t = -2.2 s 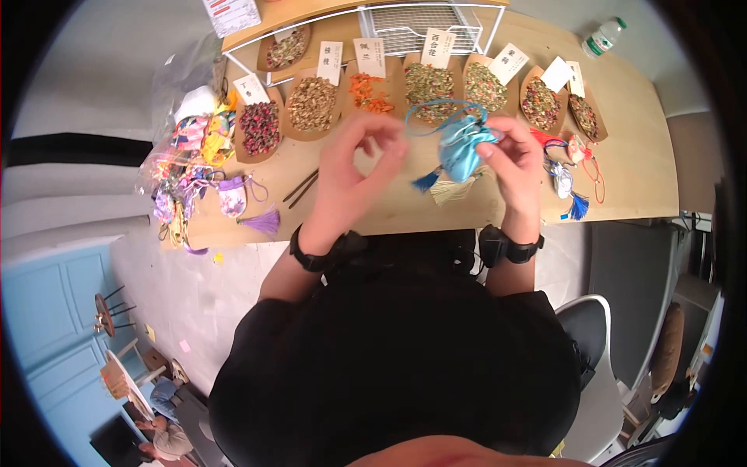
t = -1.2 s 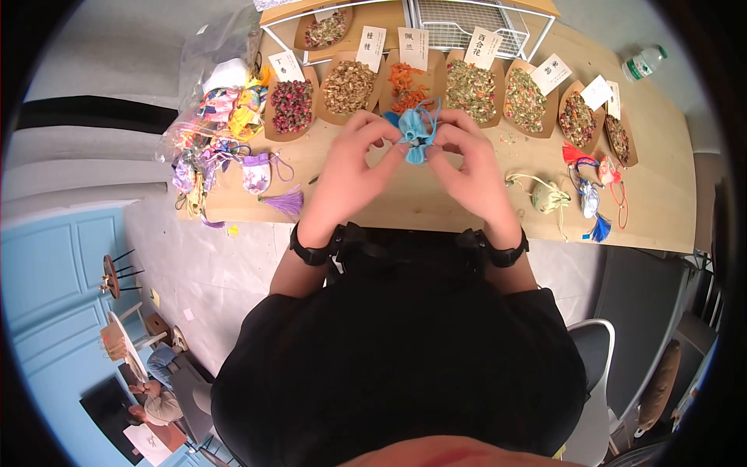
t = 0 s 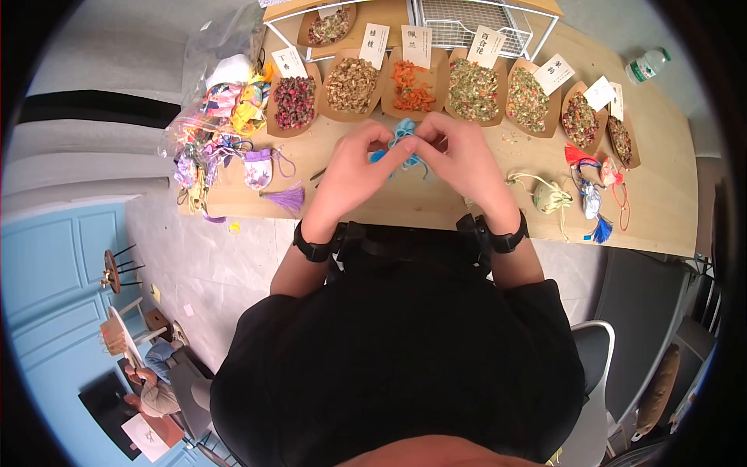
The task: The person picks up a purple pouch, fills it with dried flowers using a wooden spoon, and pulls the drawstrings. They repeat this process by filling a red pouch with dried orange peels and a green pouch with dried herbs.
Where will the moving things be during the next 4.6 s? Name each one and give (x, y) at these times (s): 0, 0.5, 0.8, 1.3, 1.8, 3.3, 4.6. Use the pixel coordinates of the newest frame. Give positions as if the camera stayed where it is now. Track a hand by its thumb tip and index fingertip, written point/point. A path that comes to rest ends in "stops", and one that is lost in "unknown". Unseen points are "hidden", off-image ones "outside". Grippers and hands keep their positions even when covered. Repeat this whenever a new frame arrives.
light blue drawstring pouch: (404, 135) (415, 142) (405, 131) (398, 133) (402, 131) (343, 144) (295, 138)
left hand: (409, 149)/(396, 149) (403, 153)/(397, 145) (403, 142)/(398, 138) (386, 140)/(376, 143) (381, 154)/(380, 148) (321, 144)/(352, 139) (295, 141)/(315, 147)
right hand: (414, 146)/(421, 145) (426, 143)/(433, 144) (415, 141)/(423, 133) (423, 137)/(427, 121) (424, 126)/(429, 119) (357, 191)/(356, 186) (428, 162)/(424, 170)

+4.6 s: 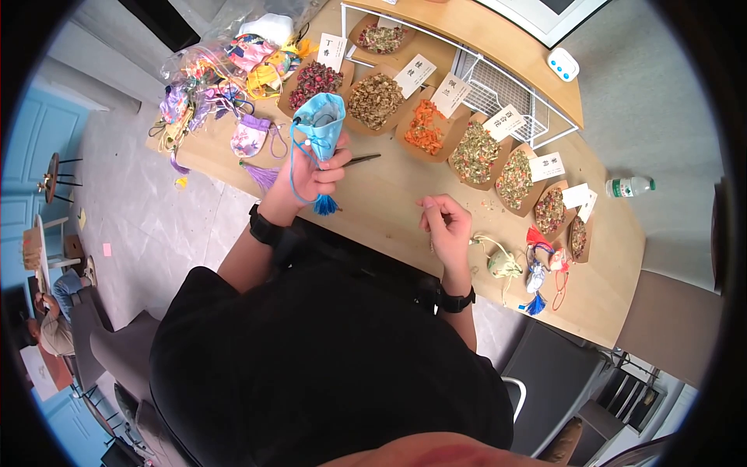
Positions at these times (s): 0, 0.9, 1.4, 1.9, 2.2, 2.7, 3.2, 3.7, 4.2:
light blue drawstring pouch: (320, 126) (372, 88) (385, 90) (388, 83) (379, 74) (377, 76) (373, 73) (372, 61) (366, 59)
left hand: (319, 129)/(336, 144) (368, 74)/(353, 78) (386, 69)/(364, 75) (382, 60)/(363, 68) (376, 49)/(359, 57) (370, 47)/(353, 62) (367, 47)/(355, 60) (362, 35)/(354, 45) (356, 30)/(348, 43)
right hand: (426, 202)/(419, 206) (430, 208)/(424, 211) (427, 206)/(423, 209) (409, 87)/(404, 89) (394, 69)/(382, 74) (387, 65)/(369, 60) (378, 65)/(360, 61) (391, 67)/(373, 64) (397, 69)/(383, 62)

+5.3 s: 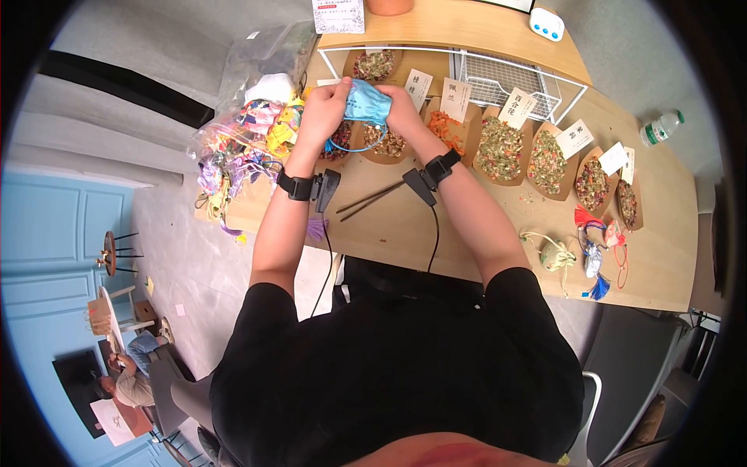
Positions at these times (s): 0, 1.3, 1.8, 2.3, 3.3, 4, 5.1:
light blue drawstring pouch: (366, 103) (369, 105) (372, 111) (370, 109) (346, 108) (328, 166) (281, 189)
left hand: (348, 79)/(352, 101) (348, 79)/(347, 94) (361, 79)/(365, 97) (353, 75)/(350, 84) (316, 79)/(328, 102) (290, 144)/(318, 148) (273, 196)/(258, 199)
right hand: (365, 102)/(366, 99) (374, 99)/(367, 99) (357, 104)/(351, 121) (364, 107)/(358, 122) (388, 94)/(371, 101) (348, 151)/(353, 161) (505, 212)/(496, 207)

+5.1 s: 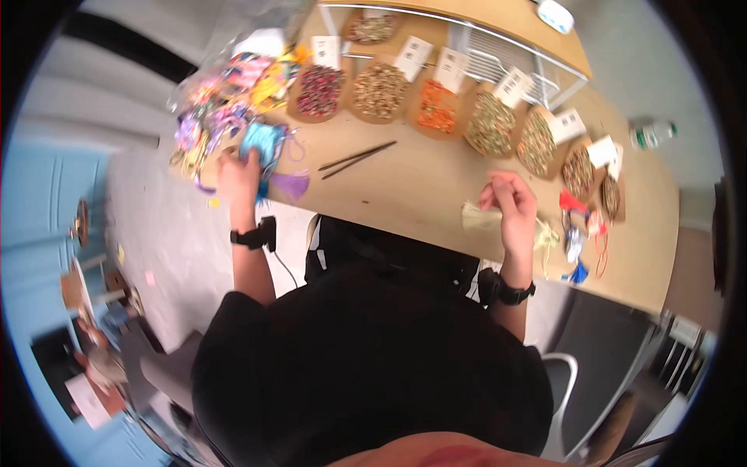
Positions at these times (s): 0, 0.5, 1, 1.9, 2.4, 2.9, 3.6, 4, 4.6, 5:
red and pink drawstring pouch: (596, 223) (596, 223) (598, 222) (474, 173) (425, 170) (407, 175) (405, 188) (408, 182) (401, 170) (409, 167)
left hand: (253, 150)/(237, 154) (267, 150)/(259, 153) (269, 146)/(259, 153) (436, 190)/(433, 176) (415, 196)/(415, 187) (411, 190)/(407, 191) (406, 198)/(395, 199) (397, 192)/(379, 194) (385, 180)/(369, 179) (389, 175)/(386, 154)
right hand: (498, 180)/(489, 175) (623, 235)/(614, 225) (593, 220)/(606, 221) (493, 171)/(488, 150) (443, 158)/(427, 158) (418, 193)/(422, 185) (421, 196)/(423, 192) (423, 192)/(427, 187) (423, 180)/(430, 176) (431, 174)/(429, 162)

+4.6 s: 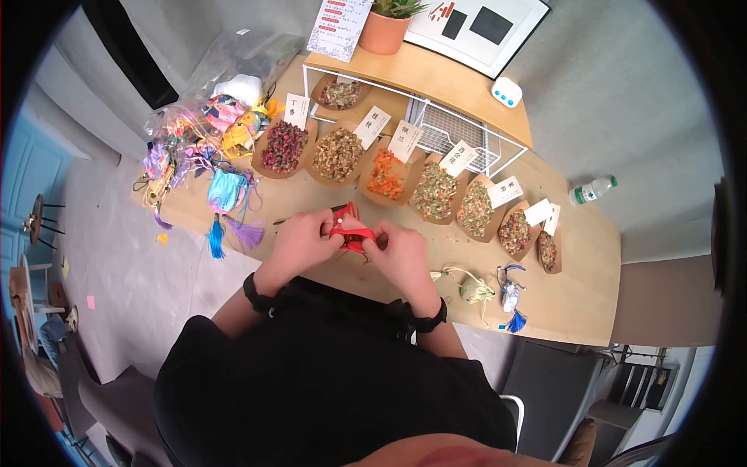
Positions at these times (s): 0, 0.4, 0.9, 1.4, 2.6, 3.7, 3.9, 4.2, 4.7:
red and pink drawstring pouch: (351, 231) (359, 229) (359, 210) (361, 207) (398, 161) (400, 155) (396, 155) (390, 160) (387, 152)
left hand: (336, 238)/(322, 237) (341, 234)/(340, 216) (333, 209)/(369, 197) (333, 203)/(366, 224) (395, 150)/(374, 160) (395, 130)/(374, 147) (394, 130)/(374, 144) (392, 131)/(375, 145) (381, 126)/(368, 140)
right hand: (369, 241)/(376, 238) (377, 236)/(376, 225) (376, 207)/(372, 210) (378, 204)/(375, 201) (387, 200)/(389, 185) (419, 147)/(402, 141) (408, 147)/(394, 141) (399, 149)/(387, 143) (403, 149)/(390, 146)

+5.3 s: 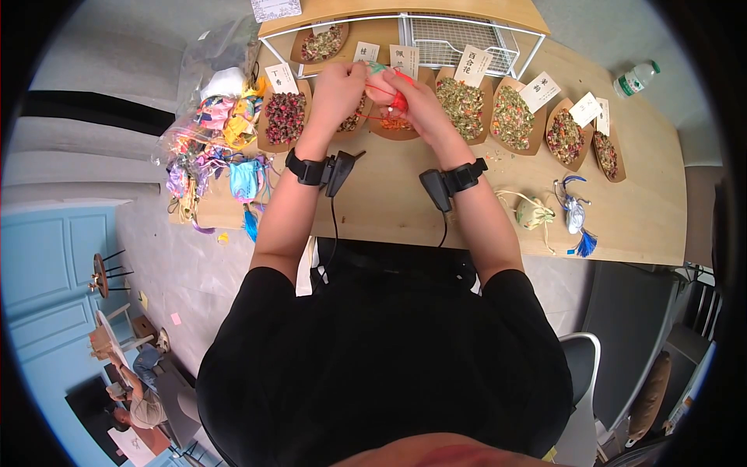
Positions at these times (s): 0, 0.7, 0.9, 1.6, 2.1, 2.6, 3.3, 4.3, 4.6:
red and pink drawstring pouch: (384, 85) (385, 83) (379, 80) (389, 83) (373, 72) (385, 83) (360, 72) stops
left hand: (362, 62)/(361, 78) (362, 58)/(360, 79) (355, 56)/(354, 76) (367, 59)/(365, 85) (342, 54)/(350, 78) (361, 61)/(370, 82) (330, 61)/(332, 74) (329, 64)/(348, 66) (329, 64)/(335, 74)
right hand: (391, 74)/(378, 80) (396, 67)/(376, 68) (400, 71)/(383, 73) (401, 65)/(378, 69) (410, 68)/(399, 69) (376, 83)/(377, 72) (397, 82)/(389, 83) (374, 94)/(380, 65) (370, 107)/(372, 81)

